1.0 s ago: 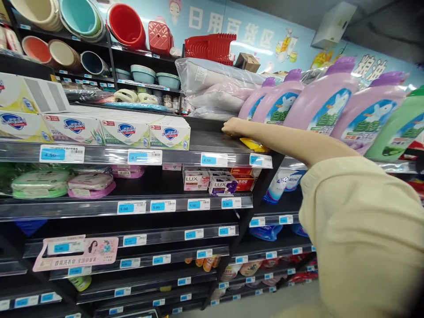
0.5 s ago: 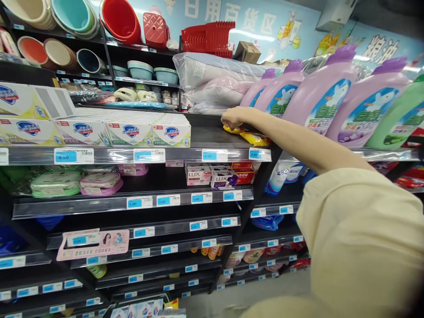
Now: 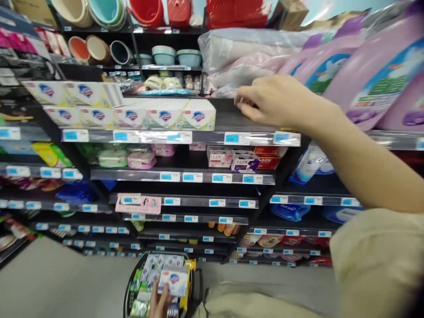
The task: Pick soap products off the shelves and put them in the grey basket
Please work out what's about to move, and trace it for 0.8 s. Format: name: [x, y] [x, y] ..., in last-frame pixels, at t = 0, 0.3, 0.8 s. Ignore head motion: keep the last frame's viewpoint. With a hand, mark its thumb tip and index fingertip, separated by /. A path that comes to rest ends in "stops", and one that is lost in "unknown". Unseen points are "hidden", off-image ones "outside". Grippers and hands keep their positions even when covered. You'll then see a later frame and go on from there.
white Safeguard soap box: [174, 283] [162, 284] outside
left hand: [163, 277]/[161, 272] [152, 288]/[148, 280] outside
right hand: [236, 112]/[234, 111] [185, 294]/[169, 284] outside/[138, 306]

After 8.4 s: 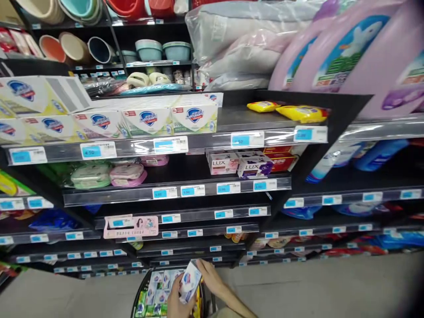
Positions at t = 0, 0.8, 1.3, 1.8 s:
white Safeguard soap box: [189, 281] [203, 280] stops
left hand: [191, 291]/[185, 275] [203, 288]/[190, 273] stops
right hand: [195, 261]/[194, 269] [212, 260]/[207, 266] stops

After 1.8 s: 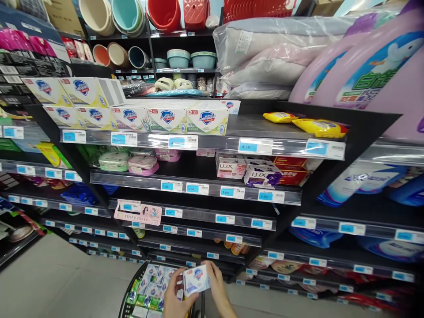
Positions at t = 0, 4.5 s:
white Safeguard soap box: [197, 279] [232, 107]
right hand: [207, 262]/[200, 266] [230, 107]/[230, 104]

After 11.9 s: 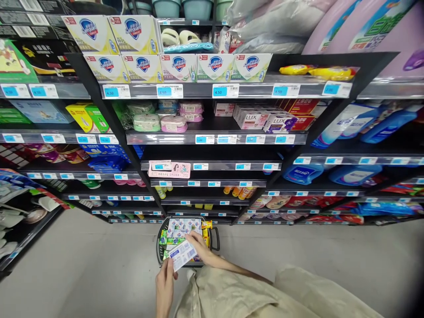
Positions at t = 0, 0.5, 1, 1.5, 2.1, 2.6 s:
white Safeguard soap box: [182, 254] [182, 255] [185, 251] [187, 255] [183, 260] [197, 242]
left hand: [171, 259]/[175, 273] [171, 262]/[176, 275] [174, 261]/[174, 256] [179, 268]/[174, 256] [188, 265]/[177, 253] [191, 266]/[181, 252]
right hand: [186, 235]/[192, 243] [185, 237]/[191, 245] [188, 235]/[193, 243] [190, 237]/[196, 244] [185, 252]/[183, 242] [201, 228]/[185, 239]

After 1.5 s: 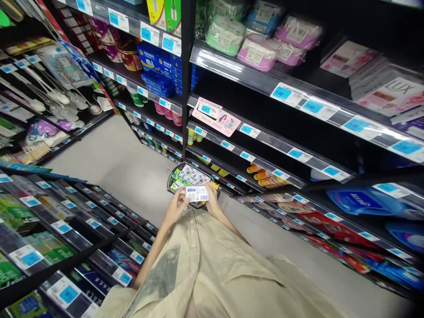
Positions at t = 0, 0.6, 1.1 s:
white Safeguard soap box: [197, 193] [192, 194] [209, 190]
left hand: [188, 198]/[186, 189] [195, 201]/[190, 188] [198, 202]/[193, 189]
right hand: [205, 183]/[207, 191] [196, 191]/[196, 184] [218, 183]/[201, 183]

